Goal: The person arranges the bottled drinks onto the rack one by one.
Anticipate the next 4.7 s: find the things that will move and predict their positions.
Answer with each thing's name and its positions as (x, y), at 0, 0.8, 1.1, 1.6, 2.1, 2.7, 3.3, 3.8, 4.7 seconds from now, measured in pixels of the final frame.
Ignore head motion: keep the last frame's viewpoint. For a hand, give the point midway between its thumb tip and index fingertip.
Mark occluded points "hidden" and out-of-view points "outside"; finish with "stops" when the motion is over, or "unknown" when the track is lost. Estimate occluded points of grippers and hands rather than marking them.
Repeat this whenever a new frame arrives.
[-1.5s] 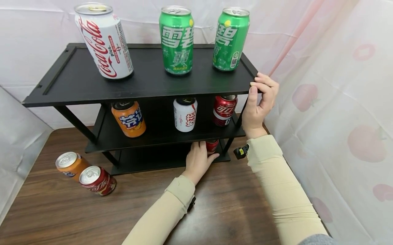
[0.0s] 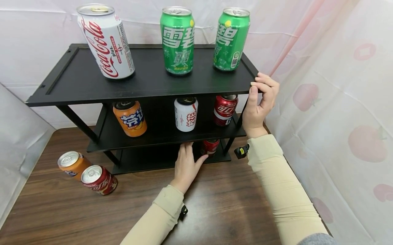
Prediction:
left hand: (199, 147) (192, 150) (188, 151) (181, 153) (175, 154) (165, 156) (155, 158) (142, 158) (116, 162)

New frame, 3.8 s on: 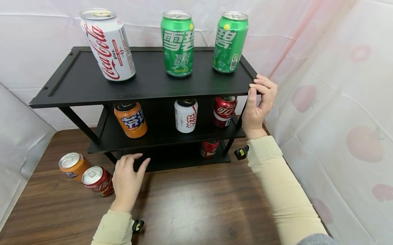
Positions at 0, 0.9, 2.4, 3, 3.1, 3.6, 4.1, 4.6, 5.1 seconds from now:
red Coca-Cola can: (99, 182) (99, 182) (103, 178) (103, 178) (103, 178) (103, 180) (104, 181) (105, 183) (108, 184)
left hand: (142, 159) (117, 162) (102, 171) (101, 176) (102, 176) (102, 178) (104, 180) (105, 182) (108, 183)

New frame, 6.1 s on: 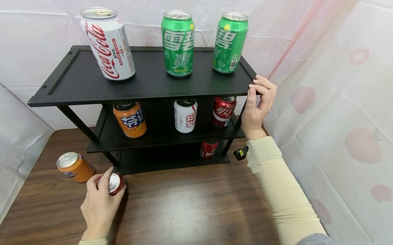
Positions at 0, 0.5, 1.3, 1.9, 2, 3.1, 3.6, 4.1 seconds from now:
red Coca-Cola can: (115, 184) (121, 181) (131, 176) (141, 170) (144, 169) (163, 162) (169, 157) (175, 153)
left hand: (115, 179) (120, 176) (130, 172) (140, 167) (143, 167) (164, 159) (169, 155) (174, 152)

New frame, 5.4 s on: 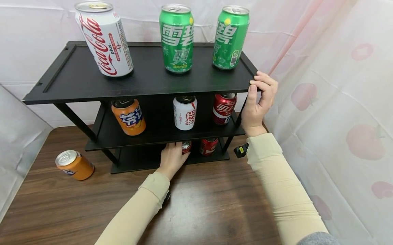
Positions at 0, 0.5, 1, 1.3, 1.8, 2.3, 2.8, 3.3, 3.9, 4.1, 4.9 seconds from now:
left hand: (184, 144) (183, 146) (182, 150) (181, 151) (182, 151) (181, 148) (180, 147) (179, 146) (174, 148) (172, 149) (165, 154)

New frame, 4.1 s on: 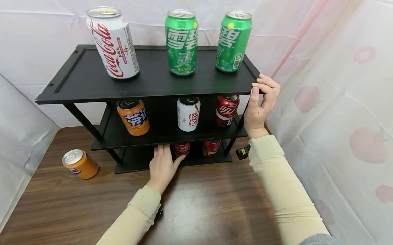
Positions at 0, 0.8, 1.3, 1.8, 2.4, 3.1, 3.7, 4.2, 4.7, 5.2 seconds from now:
left hand: (175, 150) (169, 154) (158, 158) (139, 159) (116, 157) (95, 154) (83, 153) (80, 154) (80, 155) (77, 156)

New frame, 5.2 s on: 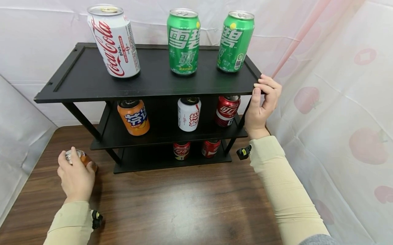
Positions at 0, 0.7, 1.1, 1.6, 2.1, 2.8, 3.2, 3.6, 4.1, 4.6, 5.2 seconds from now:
orange Fanta can: (82, 161) (82, 163) (87, 167) (90, 169) (98, 170) (106, 171) (112, 169) (116, 167) (122, 164) (127, 159) (135, 154)
left hand: (75, 156) (78, 158) (86, 165) (88, 168) (98, 167) (105, 168) (111, 167) (116, 165) (123, 162) (128, 159) (134, 153)

